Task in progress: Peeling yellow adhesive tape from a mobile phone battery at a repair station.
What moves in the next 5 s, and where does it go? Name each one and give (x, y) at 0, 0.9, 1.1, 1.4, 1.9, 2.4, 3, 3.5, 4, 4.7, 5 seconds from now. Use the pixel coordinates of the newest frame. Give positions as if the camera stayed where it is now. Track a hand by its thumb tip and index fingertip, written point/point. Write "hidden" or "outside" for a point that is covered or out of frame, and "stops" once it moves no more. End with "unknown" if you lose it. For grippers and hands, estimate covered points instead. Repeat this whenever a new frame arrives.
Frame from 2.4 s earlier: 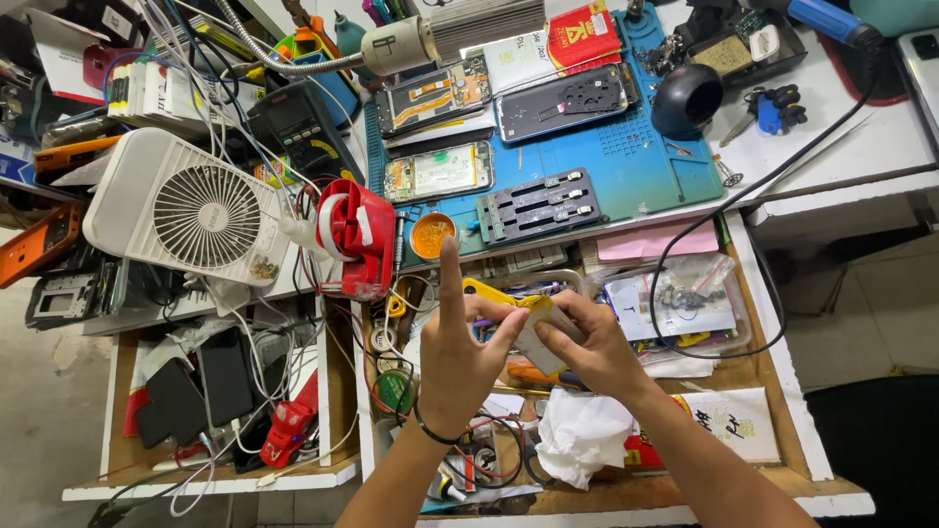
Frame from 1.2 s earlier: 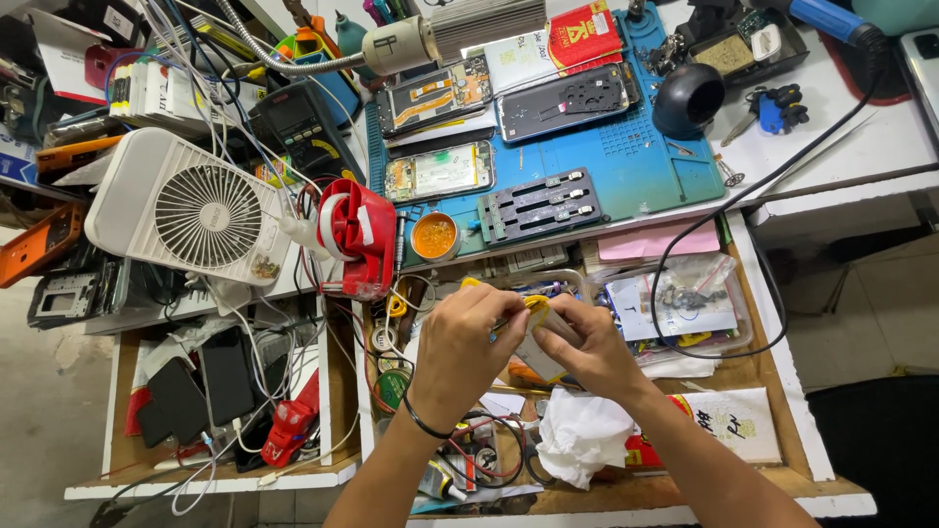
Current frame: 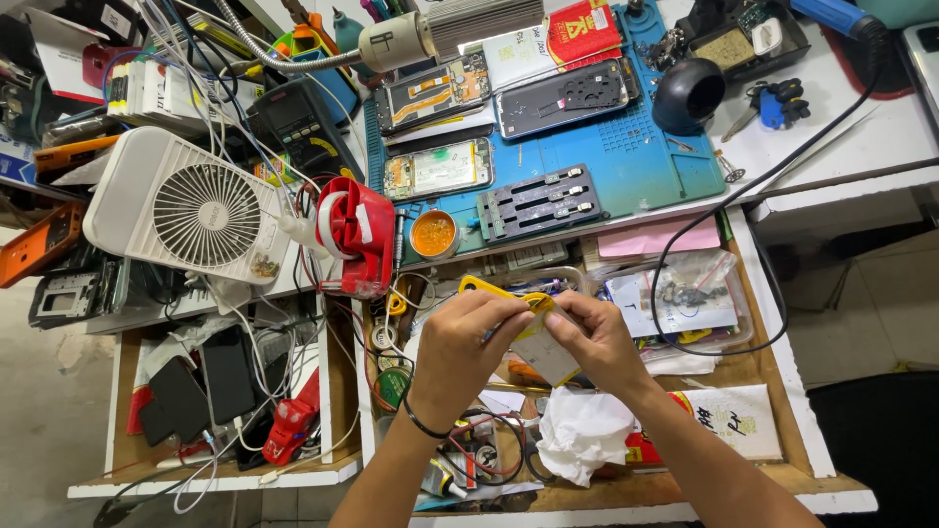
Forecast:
left hand: (530, 316)/(532, 310) (512, 317)/(521, 304) (491, 301)/(500, 287) (495, 308)/(505, 295) (539, 303)/(542, 294) (532, 309)/(534, 303) (533, 310)/(537, 304) (515, 318)/(520, 299) (508, 315)/(508, 293) (528, 312)/(529, 307) (529, 321)/(529, 311)
right hand: (542, 316)/(535, 329) (549, 309)/(536, 317) (551, 305)/(538, 315) (560, 303)/(543, 313) (549, 319)/(533, 324) (541, 329)/(522, 329) (538, 331)/(520, 330) (545, 320)/(527, 323) stops

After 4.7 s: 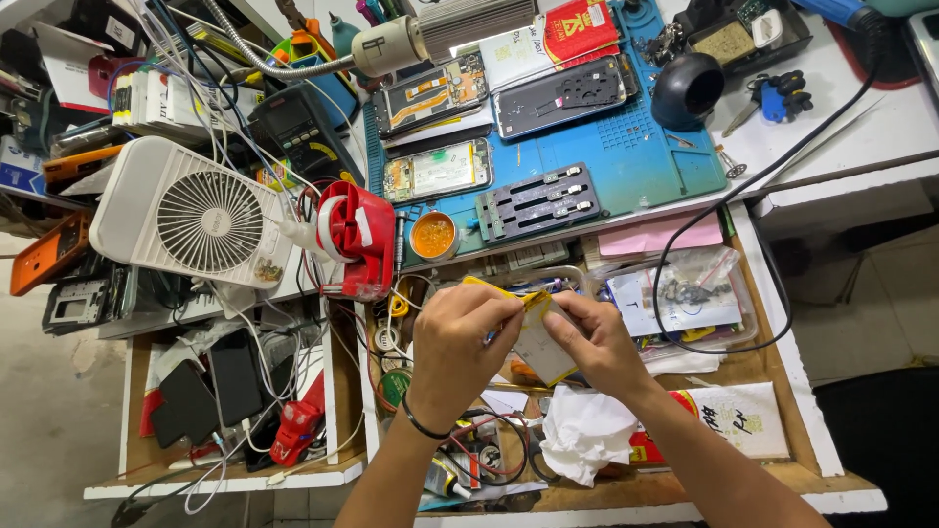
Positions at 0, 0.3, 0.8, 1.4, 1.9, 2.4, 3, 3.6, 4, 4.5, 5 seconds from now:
silver phone battery with yellow tape edges: (543, 342) (543, 343) (541, 344) (539, 347) (540, 346) (538, 344) (532, 346) (544, 340) (537, 346) (523, 334) (550, 322)
left hand: (525, 312)/(526, 307) (527, 321)/(527, 311) (516, 324)/(522, 317) (513, 329)/(524, 322) (519, 343)/(523, 329) (521, 349)/(528, 334) (485, 338)/(497, 323) (469, 337)/(482, 319) (504, 353)/(511, 338) (517, 367)/(521, 359) (465, 360)/(461, 369)
right hand: (541, 317)/(527, 324) (542, 320)/(528, 326) (539, 320)/(525, 329) (543, 328)/(524, 331) (548, 337)/(529, 328) (550, 344)/(530, 332) (554, 343)/(532, 336) (566, 342)/(540, 330) (555, 343)/(536, 335) (538, 360)/(533, 343) (539, 341)/(544, 341)

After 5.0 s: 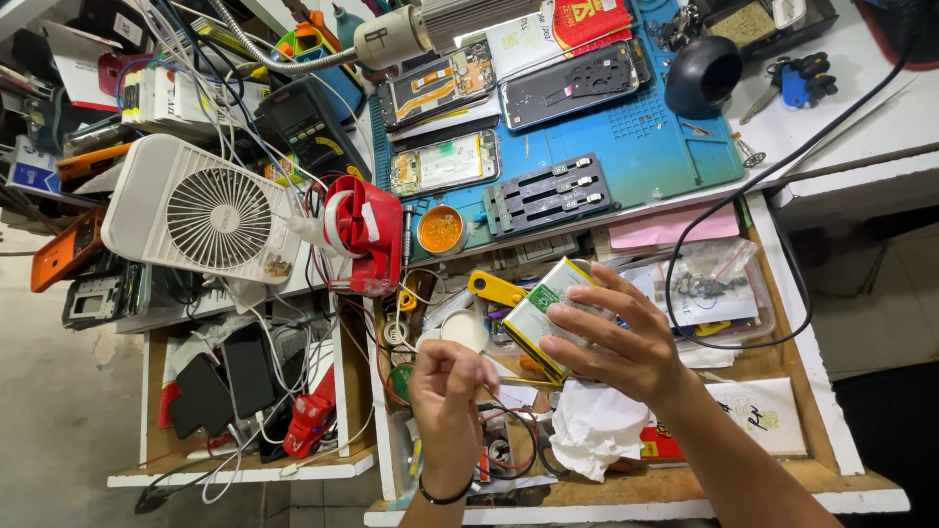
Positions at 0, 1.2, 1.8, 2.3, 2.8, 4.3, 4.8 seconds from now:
silver phone battery with yellow tape edges: (558, 318) (553, 310) (555, 312) (534, 301) (542, 331) (565, 338) (575, 351)
left hand: (471, 358)/(467, 366) (516, 352)/(519, 341) (517, 345)/(518, 350) (493, 321)/(497, 309) (511, 329)/(514, 318) (521, 342)/(534, 335) (534, 349)/(542, 345)
right hand: (547, 338)/(551, 338) (537, 348)/(534, 347) (541, 353)/(533, 351) (567, 337)/(561, 318) (544, 322)/(527, 306) (585, 326)/(557, 328) (594, 344)/(571, 337)

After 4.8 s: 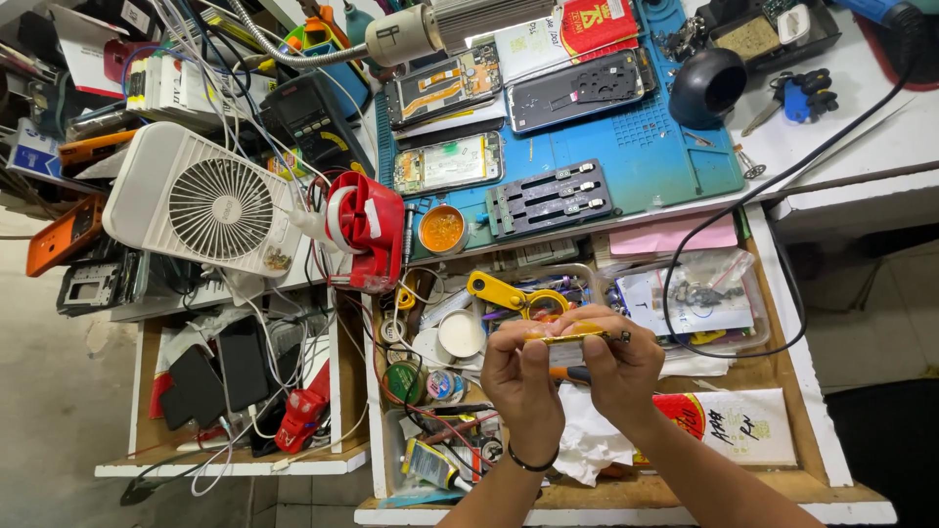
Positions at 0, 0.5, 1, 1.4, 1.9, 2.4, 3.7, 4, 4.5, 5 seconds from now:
silver phone battery with yellow tape edges: (572, 349) (569, 340) (563, 337) (565, 331) (557, 327) (555, 337) (559, 345) (560, 343) (568, 330) (578, 328)
left hand: (532, 345)/(539, 342) (537, 341)/(484, 307) (545, 333)/(545, 327) (548, 324)/(544, 322) (539, 313)/(538, 315) (543, 317)/(541, 319) (541, 315)/(547, 328) (539, 320)/(547, 312) (521, 322)/(533, 284) (518, 311)/(542, 313)
right hand: (591, 341)/(568, 335) (587, 325)/(566, 323) (564, 332)/(551, 325) (563, 326)/(548, 319) (555, 311)/(540, 320) (568, 317)/(547, 323) (557, 322)/(548, 331) (557, 318)/(550, 329) (576, 304)/(565, 314) (594, 298)/(583, 306)

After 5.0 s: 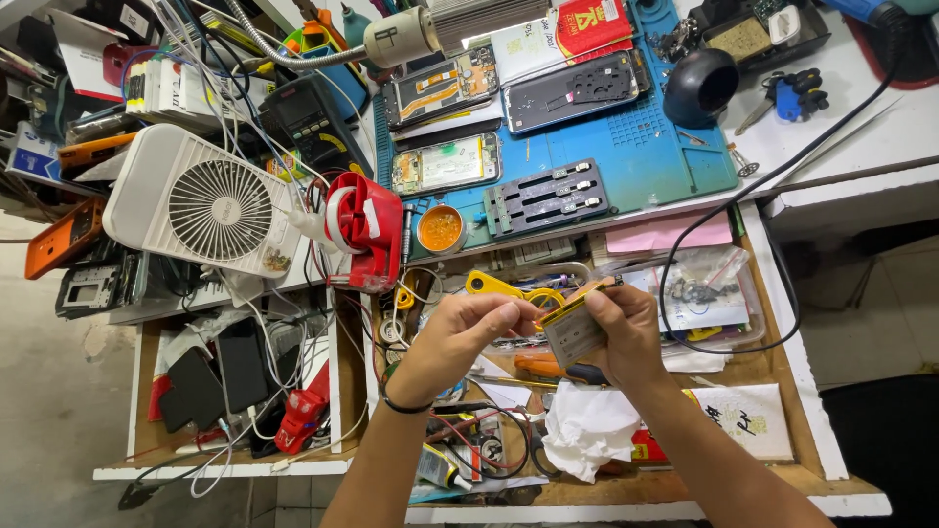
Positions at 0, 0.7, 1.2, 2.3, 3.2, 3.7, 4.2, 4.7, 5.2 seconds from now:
silver phone battery with yellow tape edges: (577, 326) (581, 325) (581, 322) (584, 321) (587, 325) (588, 330) (588, 332) (602, 333) (661, 338)
left hand: (517, 308)/(541, 310) (539, 312)/(546, 304) (548, 311)/(546, 298) (546, 314)/(539, 307) (532, 324)/(537, 309) (555, 319)/(560, 306) (562, 324)/(559, 300) (586, 341)/(572, 309) (668, 391)/(638, 322)
right hand: (592, 296)/(581, 304) (596, 289)/(587, 299) (599, 287)/(591, 299) (597, 298)/(588, 307) (605, 291)/(592, 303) (599, 283)/(600, 308) (597, 278)/(588, 305) (601, 282)/(591, 307) (653, 291)/(641, 322)

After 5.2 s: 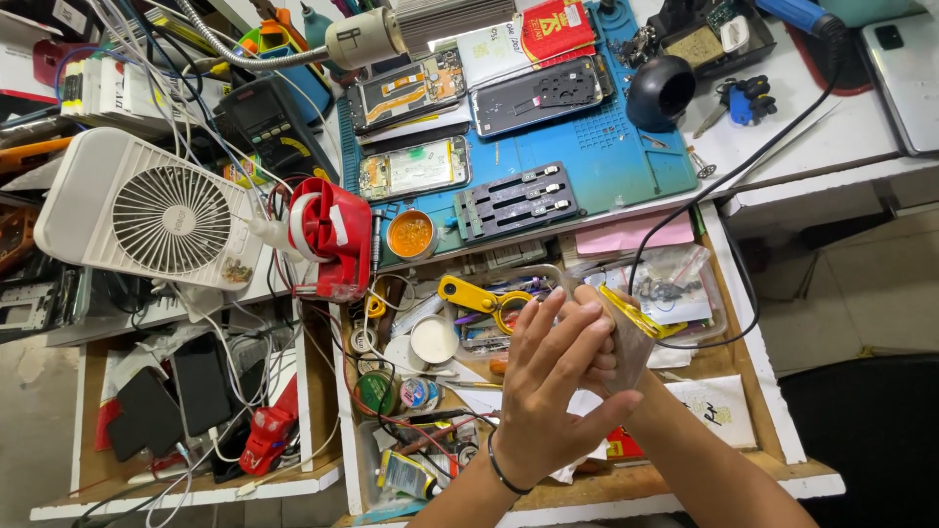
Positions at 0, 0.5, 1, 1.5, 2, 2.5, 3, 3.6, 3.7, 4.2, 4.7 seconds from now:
silver phone battery with yellow tape edges: (628, 340) (621, 335) (621, 338) (623, 351) (618, 343) (621, 344) (595, 331) (591, 336) (591, 337) (543, 319) (524, 322)
left hand: (636, 393)/(606, 327) (628, 369)/(625, 334) (635, 383)/(626, 344) (611, 382)/(586, 342) (629, 383)/(618, 336) (597, 368)/(590, 338) (564, 311)/(560, 270) (600, 343)/(586, 307) (597, 345)/(583, 309) (527, 334)/(513, 304) (487, 327)/(476, 298)
right hand: (618, 294)/(608, 325) (614, 300)/(601, 329) (614, 302)/(601, 329) (605, 301)/(597, 335) (599, 306)/(597, 335) (589, 309)/(594, 329) (585, 302)/(568, 327) (572, 291)/(559, 323) (570, 288)/(558, 322) (555, 279)/(559, 306) (541, 308)/(533, 315)

